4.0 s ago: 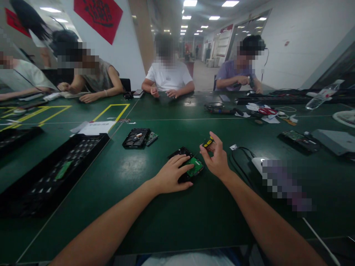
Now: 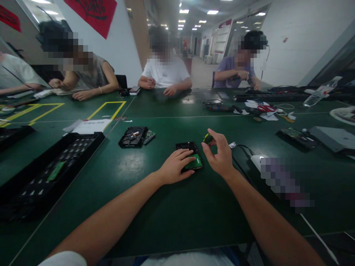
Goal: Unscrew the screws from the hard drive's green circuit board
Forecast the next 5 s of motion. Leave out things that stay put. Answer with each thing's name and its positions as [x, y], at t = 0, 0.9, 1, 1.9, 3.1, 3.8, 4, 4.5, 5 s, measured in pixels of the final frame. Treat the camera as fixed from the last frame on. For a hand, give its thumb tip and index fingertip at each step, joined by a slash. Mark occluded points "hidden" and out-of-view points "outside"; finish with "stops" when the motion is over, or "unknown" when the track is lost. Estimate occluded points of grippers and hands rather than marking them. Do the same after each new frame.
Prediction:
yellow and black screwdriver: [207, 138] [204, 139] [204, 140] [203, 135] [202, 121] [202, 130] [202, 132] stops
right hand: [206, 145]/[208, 130] [209, 136]/[203, 132] [208, 136]/[200, 132] [201, 134]/[202, 131] [200, 115]/[201, 113] [200, 124]/[201, 123] [200, 127]/[201, 126] [198, 128]/[200, 128] [198, 130]/[199, 129]

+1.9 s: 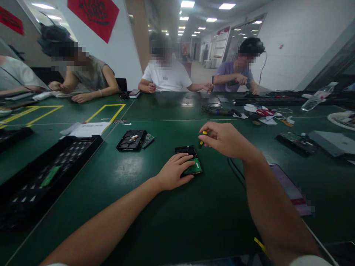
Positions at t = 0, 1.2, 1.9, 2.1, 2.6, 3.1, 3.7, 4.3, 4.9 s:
yellow and black screwdriver: [202, 140] [202, 125] [202, 134] [202, 136] [200, 137] stops
right hand: [201, 138]/[202, 136] [200, 120]/[201, 117] [200, 128]/[201, 127] [200, 131]/[201, 130] [198, 133]/[200, 132] [198, 134]/[199, 134] stops

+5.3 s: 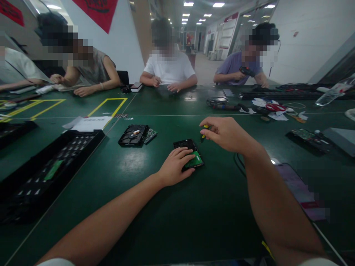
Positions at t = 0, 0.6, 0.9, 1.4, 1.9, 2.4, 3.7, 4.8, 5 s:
yellow and black screwdriver: [204, 134] [203, 135] [202, 135] [202, 136] [203, 136] [197, 138] [203, 134] [203, 137] [200, 136]
right hand: [203, 132]/[200, 129] [202, 130]/[203, 129] [201, 131]/[202, 129] [198, 131]/[206, 131] [196, 131]/[208, 131] [193, 136]/[198, 132] [205, 131]/[199, 130] [201, 131]/[202, 131] [193, 131]/[195, 134]

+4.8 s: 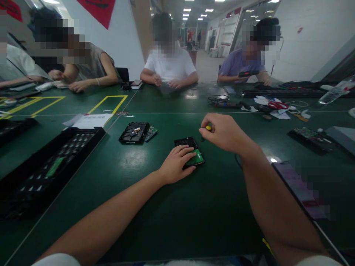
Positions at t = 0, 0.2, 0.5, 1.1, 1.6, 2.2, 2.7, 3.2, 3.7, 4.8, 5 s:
right hand: [203, 129]/[204, 129] [195, 128]/[197, 132] [196, 128]/[193, 130] [197, 128]/[202, 130] [202, 127]/[200, 131] [202, 127]/[201, 128] [198, 128]/[201, 128] [205, 126]/[199, 126] [206, 128]/[199, 125] [203, 127]/[198, 125] [203, 126]/[199, 126]

